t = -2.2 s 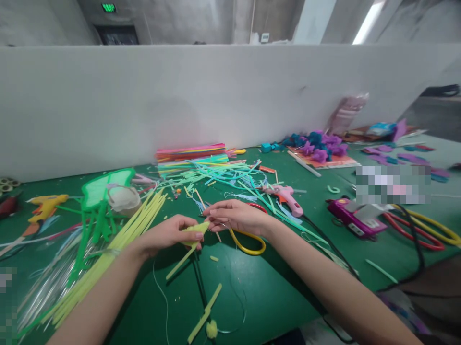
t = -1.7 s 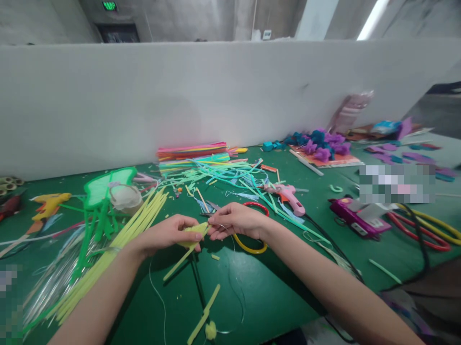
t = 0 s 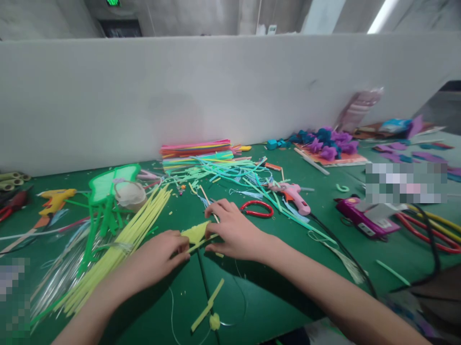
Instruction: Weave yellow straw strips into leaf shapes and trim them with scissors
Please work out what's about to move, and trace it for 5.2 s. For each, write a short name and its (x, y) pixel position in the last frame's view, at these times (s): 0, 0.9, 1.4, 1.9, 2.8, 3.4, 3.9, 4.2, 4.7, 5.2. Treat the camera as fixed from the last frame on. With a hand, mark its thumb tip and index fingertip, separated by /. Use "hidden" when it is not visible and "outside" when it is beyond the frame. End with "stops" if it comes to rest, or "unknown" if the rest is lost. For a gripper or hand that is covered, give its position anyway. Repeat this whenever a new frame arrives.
yellow woven leaf on a dark stem: (195, 235) (199, 239) (199, 241) (198, 240) (201, 237) (201, 226) (204, 230) stops
left hand: (190, 252)/(184, 261) (197, 240)/(198, 244) (196, 243)/(203, 246) (197, 245)/(199, 249) (197, 248)/(202, 244) (192, 237)/(195, 234) (213, 239)/(204, 234) (211, 240)/(205, 236) (214, 238)/(209, 238) (214, 235)/(205, 240)
right hand: (208, 248)/(209, 236) (208, 235)/(203, 234) (207, 238)/(201, 240) (207, 240)/(202, 241) (209, 239)/(209, 242) (213, 231)/(212, 230) (214, 232)/(213, 214) (214, 231)/(214, 220) (212, 229)/(214, 217) (217, 221)/(214, 215)

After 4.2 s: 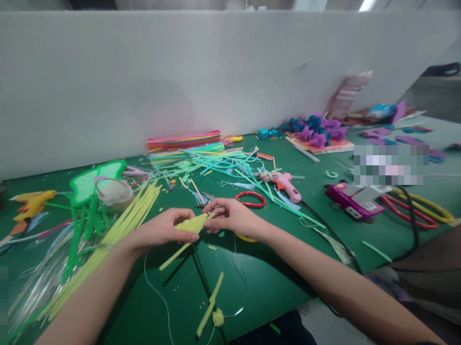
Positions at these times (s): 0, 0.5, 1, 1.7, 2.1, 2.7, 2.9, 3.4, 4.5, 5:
yellow woven leaf on a dark stem: (194, 225) (193, 225) (193, 227) (188, 223) (183, 227) (185, 236) (187, 230) (188, 230) (187, 237) (191, 233)
left hand: (202, 236)/(196, 231) (204, 233)/(200, 233) (204, 230)/(196, 236) (200, 228)/(198, 224) (198, 222)/(193, 233) (202, 229)/(187, 238) (203, 222)/(197, 226) (204, 218)/(200, 225) (207, 227)/(205, 229) (197, 225)/(197, 226)
right hand: (204, 226)/(205, 214) (202, 225)/(205, 211) (207, 216)/(204, 209) (209, 208)/(203, 211) (208, 203)/(200, 211) (200, 212)/(200, 215) (201, 209)/(199, 212) (202, 208)/(201, 211) (199, 219)/(203, 223) (203, 212)/(206, 222)

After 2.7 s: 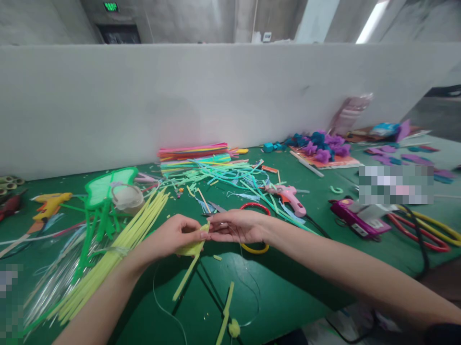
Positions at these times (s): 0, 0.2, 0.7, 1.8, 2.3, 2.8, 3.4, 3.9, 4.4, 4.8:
yellow woven leaf on a dark stem: (194, 242) (195, 237) (196, 237) (196, 244) (199, 241) (198, 240) (202, 237) (208, 222) (207, 224) (205, 225)
left hand: (210, 237)/(195, 245) (212, 230)/(205, 234) (213, 226)/(208, 233) (215, 235)/(212, 237) (206, 233)/(205, 234) (206, 233)/(205, 235) (210, 231)/(208, 233) (201, 241)/(199, 240) (201, 239)/(197, 243) (195, 233)/(193, 238)
right hand: (208, 221)/(208, 224) (208, 217)/(207, 221) (210, 216)/(209, 220) (208, 227)/(210, 231) (212, 220)/(213, 231) (210, 224)/(213, 233) (206, 242)/(207, 244) (214, 221)/(215, 227) (212, 222)/(214, 228) (213, 224)/(213, 230)

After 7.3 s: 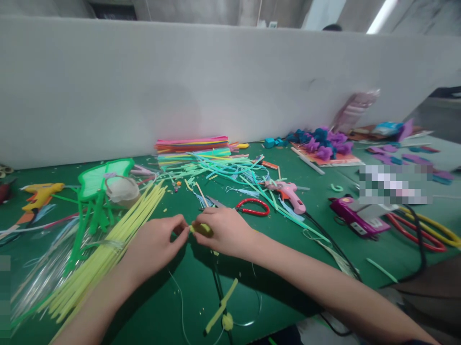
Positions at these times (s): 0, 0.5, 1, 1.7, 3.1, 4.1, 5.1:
yellow woven leaf on a dark stem: (205, 229) (202, 229) (203, 229) (200, 228) (202, 226) (202, 222) (196, 216)
left hand: (191, 229)/(185, 235) (184, 217)/(190, 235) (191, 226)/(189, 238) (187, 220)/(186, 236) (196, 226)/(199, 228) (181, 211)/(186, 221) (182, 214)/(186, 212)
right hand: (196, 234)/(200, 231) (192, 233)/(193, 229) (193, 234)/(192, 229) (208, 218)/(206, 219) (212, 213)/(205, 224) (224, 192)/(209, 221) (222, 195)/(207, 214)

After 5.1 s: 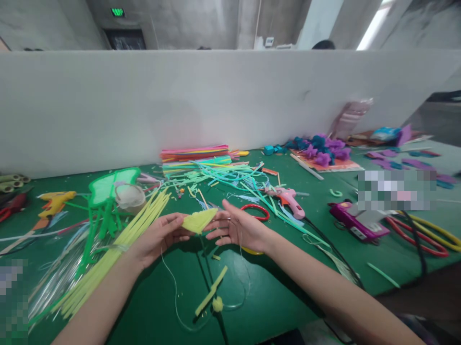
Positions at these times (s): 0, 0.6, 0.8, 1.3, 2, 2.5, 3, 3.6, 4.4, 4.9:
yellow woven leaf on a dark stem: (198, 221) (189, 229) (189, 223) (195, 212) (199, 226) (198, 231) (196, 232) (189, 235) (189, 238) (185, 238)
left hand: (185, 219)/(188, 217) (178, 209)/(180, 227) (170, 204)/(181, 206) (178, 206)/(195, 217) (194, 224)/(194, 225) (193, 227)/(193, 227) (198, 228)/(196, 227) (197, 229)/(194, 232) (202, 225)/(198, 232) (198, 226)/(194, 232)
right hand: (222, 201)/(208, 219) (194, 244)/(185, 258) (198, 240)/(187, 247) (196, 226)/(195, 232) (217, 204)/(216, 206) (206, 224)/(207, 232) (206, 219)/(208, 226) (199, 231)/(201, 232) (200, 226)/(203, 228) (204, 226)/(205, 228)

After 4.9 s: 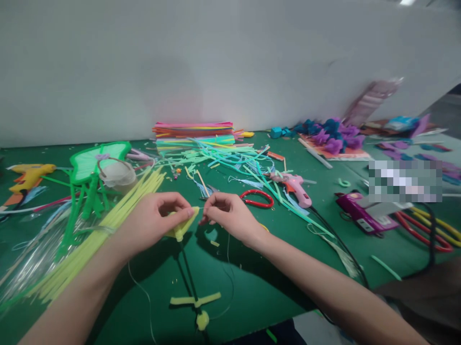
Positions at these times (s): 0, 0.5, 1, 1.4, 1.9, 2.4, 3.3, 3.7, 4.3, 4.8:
left hand: (196, 211)/(191, 217) (198, 214)/(196, 218) (202, 217)/(198, 219) (201, 220)/(198, 219) (203, 216)/(198, 219) (207, 217)/(205, 222) (207, 215)/(202, 221) (201, 215)/(198, 221) (198, 216)/(197, 210) (197, 221)/(190, 211)

